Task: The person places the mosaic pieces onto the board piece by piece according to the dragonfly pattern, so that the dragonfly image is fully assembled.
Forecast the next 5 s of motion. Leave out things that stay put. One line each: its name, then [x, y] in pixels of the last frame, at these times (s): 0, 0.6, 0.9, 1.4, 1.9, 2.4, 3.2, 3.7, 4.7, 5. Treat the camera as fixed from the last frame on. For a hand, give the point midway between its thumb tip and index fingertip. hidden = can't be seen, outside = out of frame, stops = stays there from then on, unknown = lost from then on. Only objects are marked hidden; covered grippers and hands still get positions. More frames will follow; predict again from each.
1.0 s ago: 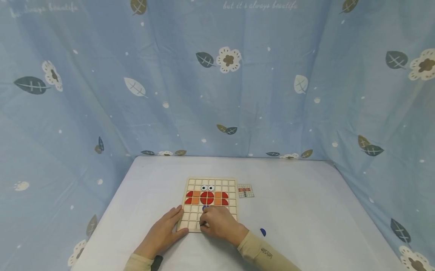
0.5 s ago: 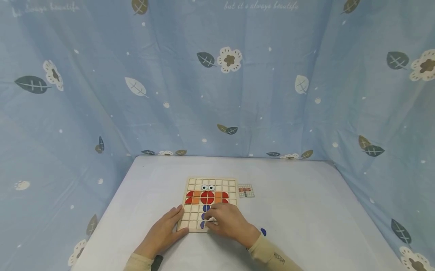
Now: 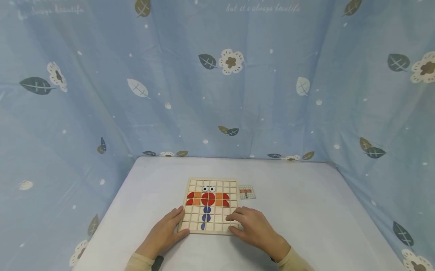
blue semicircle mosaic piece: [264, 233] [264, 233] [264, 233] [264, 234] [264, 233] [264, 233] [264, 229] [262, 222] [245, 215] [237, 216]
right hand: [226, 227] [250, 229] [256, 230] [264, 236] [263, 238] [264, 239] [263, 235] [260, 226] [242, 219] [234, 220]

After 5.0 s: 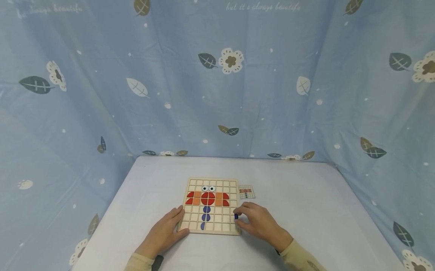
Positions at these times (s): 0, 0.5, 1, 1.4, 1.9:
blue semicircle mosaic piece: [237, 216] [224, 217] [212, 220] [209, 224] hidden
right hand: [233, 220] [220, 221] [208, 224] [205, 228] unknown

